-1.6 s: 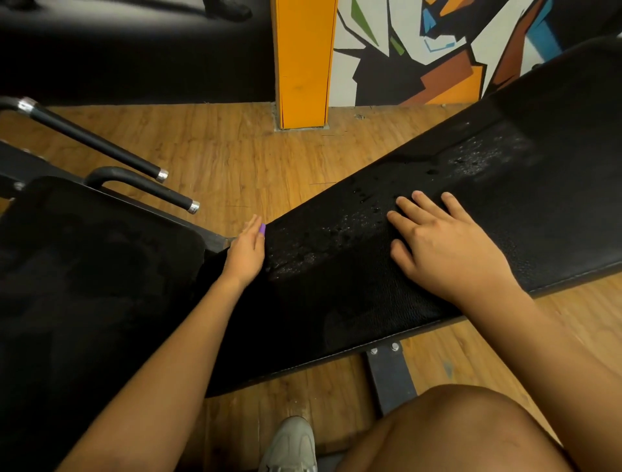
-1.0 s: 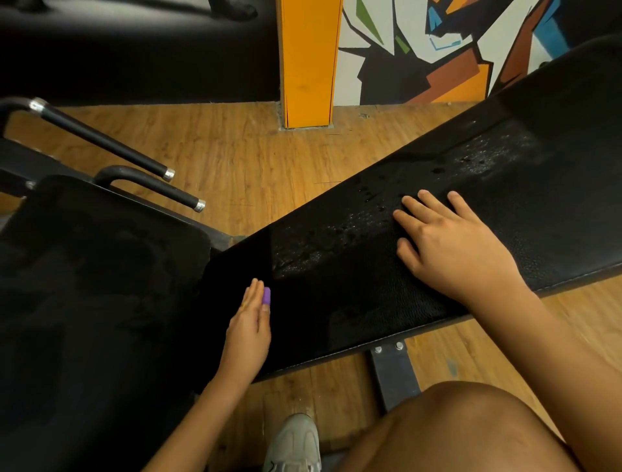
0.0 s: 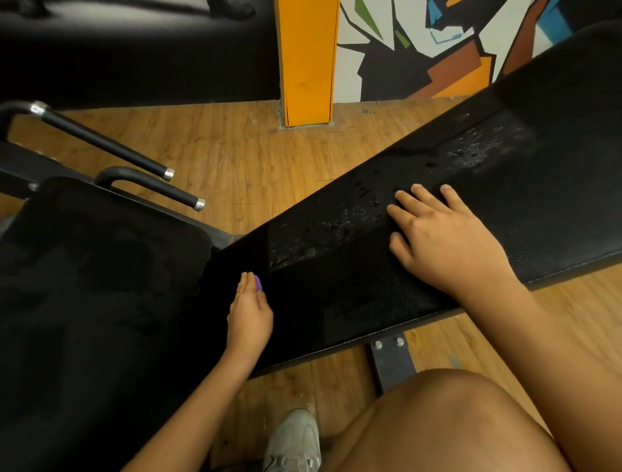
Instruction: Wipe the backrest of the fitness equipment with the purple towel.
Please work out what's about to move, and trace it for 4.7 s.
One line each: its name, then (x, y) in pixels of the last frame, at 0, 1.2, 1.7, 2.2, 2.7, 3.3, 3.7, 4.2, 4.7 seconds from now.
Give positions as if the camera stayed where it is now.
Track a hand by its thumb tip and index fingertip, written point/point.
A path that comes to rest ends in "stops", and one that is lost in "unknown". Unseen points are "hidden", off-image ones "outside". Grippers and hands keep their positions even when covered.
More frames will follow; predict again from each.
folded purple towel: (258, 286) (344, 266) (334, 267) (404, 209) (451, 195) (492, 175) (540, 158) (528, 137) (492, 95)
left hand: (261, 292)/(251, 272) (340, 280)/(330, 240) (302, 289)/(290, 259) (301, 290)/(290, 261) (300, 289)/(290, 261) (316, 271)/(302, 244) (354, 231)/(333, 209) stops
right hand: (393, 233)/(394, 205) (346, 273)/(329, 239) (328, 278)/(327, 235) (412, 238)/(403, 193) (461, 208)/(455, 185) (503, 182)/(504, 168) (554, 171)/(546, 147) (548, 144)/(525, 124) (499, 92)/(491, 96)

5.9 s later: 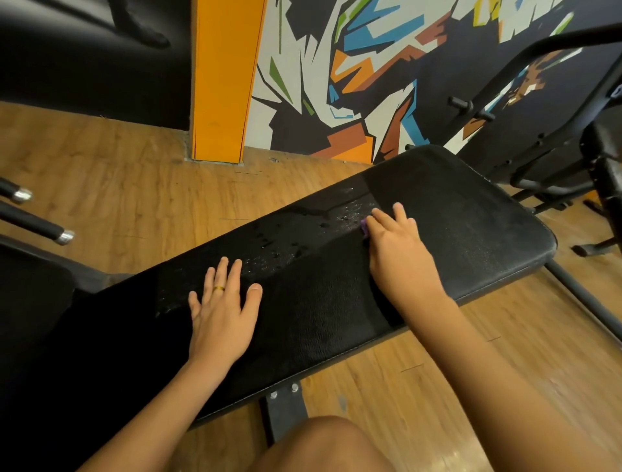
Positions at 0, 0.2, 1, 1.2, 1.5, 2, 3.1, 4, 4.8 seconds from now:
folded purple towel: (365, 228) (351, 232) (300, 260) (290, 285) (305, 281) (293, 273) (171, 321) (152, 333) (152, 317)
left hand: (254, 282)/(234, 257) (253, 282)/(233, 258) (244, 280)/(234, 257) (241, 278)/(234, 258) (278, 271)/(262, 249) (289, 284)/(276, 248) (174, 326)/(164, 304) (153, 339)/(149, 311) (151, 319)/(148, 292)
right hand: (375, 243)/(370, 225) (342, 267)/(338, 239) (288, 295)/(287, 259) (272, 296)/(278, 248) (346, 257)/(345, 231) (339, 262)/(345, 234) (338, 263)/(347, 235) (338, 266)/(349, 242) (338, 266)/(348, 242)

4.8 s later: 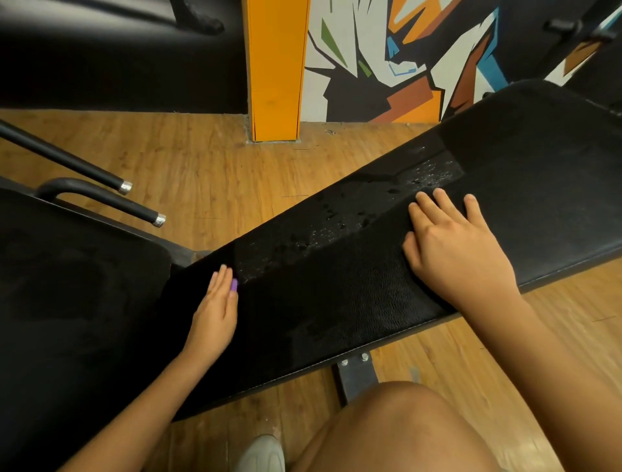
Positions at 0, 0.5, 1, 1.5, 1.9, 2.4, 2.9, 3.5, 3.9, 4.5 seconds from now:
folded purple towel: (233, 286) (235, 286) (237, 246) (241, 328) (245, 254) (248, 316) (253, 301) (259, 283) (332, 247) (344, 241)
left hand: (233, 288)/(228, 265) (237, 292)/(231, 268) (238, 246)/(232, 232) (243, 336)/(238, 304) (245, 253)/(242, 237) (249, 324)/(243, 296) (311, 255)/(302, 231) (263, 284)/(252, 260) (334, 253)/(320, 222) (353, 244)/(331, 217)

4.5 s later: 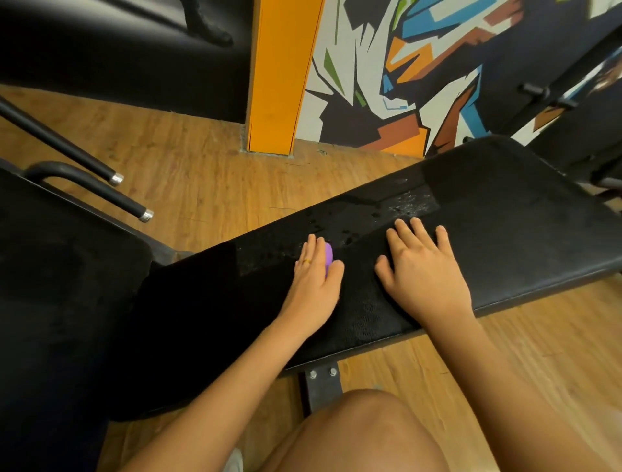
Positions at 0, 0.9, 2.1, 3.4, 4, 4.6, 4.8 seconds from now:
folded purple towel: (328, 256) (296, 269) (436, 217) (411, 182) (413, 198) (400, 201) (397, 193)
left hand: (336, 259)/(318, 233) (273, 296)/(274, 267) (274, 296)/(269, 266) (290, 288)/(269, 263) stops
right hand: (380, 254)/(391, 229) (294, 283)/(295, 257) (439, 226)/(437, 210) (419, 188)/(410, 173) (416, 201)/(413, 191) (405, 197)/(402, 184) (402, 194)/(398, 174)

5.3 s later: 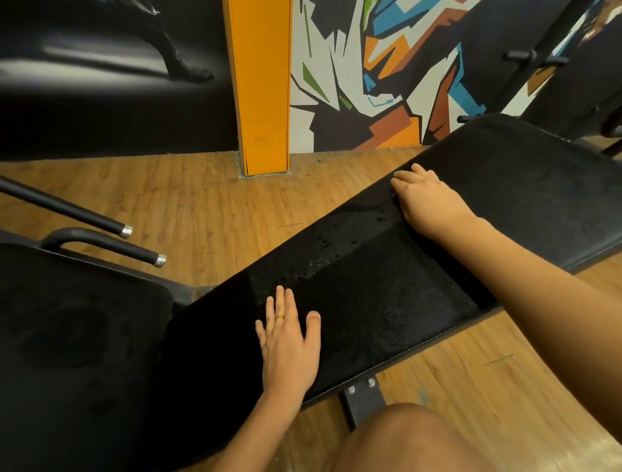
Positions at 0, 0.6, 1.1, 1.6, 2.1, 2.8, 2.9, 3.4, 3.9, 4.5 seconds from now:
folded purple towel: (396, 195) (423, 221) (407, 213) (393, 206) (385, 219) (374, 239) (378, 251) (323, 274) (352, 269) (258, 323)
left hand: (310, 309)/(283, 285) (309, 309)/(283, 285) (310, 309)/(284, 286) (309, 309)/(284, 286) (311, 306)/(285, 287) (374, 261)/(356, 225) (374, 262)/(361, 220) (316, 286)/(306, 258) (361, 282)/(357, 255) (260, 331)/(254, 307)
right hand: (399, 197)/(395, 181) (422, 253)/(411, 230) (380, 185)/(378, 182) (399, 211)/(397, 202) (343, 281)/(341, 241) (409, 237)/(405, 214) stops

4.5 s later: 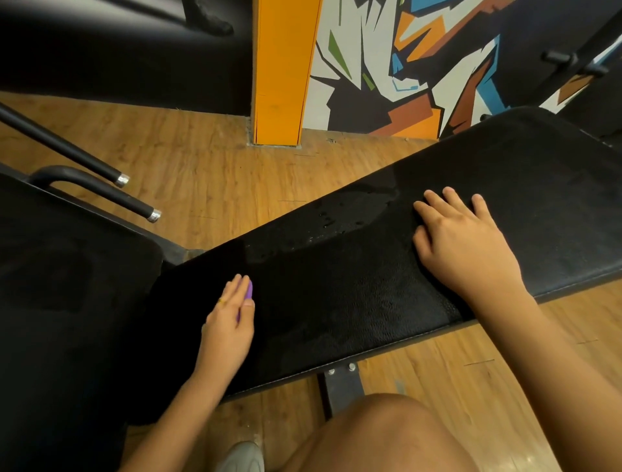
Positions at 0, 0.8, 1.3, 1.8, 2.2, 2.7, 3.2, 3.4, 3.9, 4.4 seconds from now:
folded purple towel: (247, 293) (245, 304) (250, 231) (248, 321) (255, 235) (259, 288) (266, 221) (266, 229) (272, 287) (276, 239)
left hand: (248, 301)/(244, 276) (247, 311)/(242, 282) (250, 235)/(244, 219) (250, 331)/(242, 297) (255, 236)/(247, 220) (259, 296)/(253, 265) (265, 223)/(257, 207) (265, 233)/(259, 215) (271, 290)/(269, 261) (274, 245)/(270, 223)

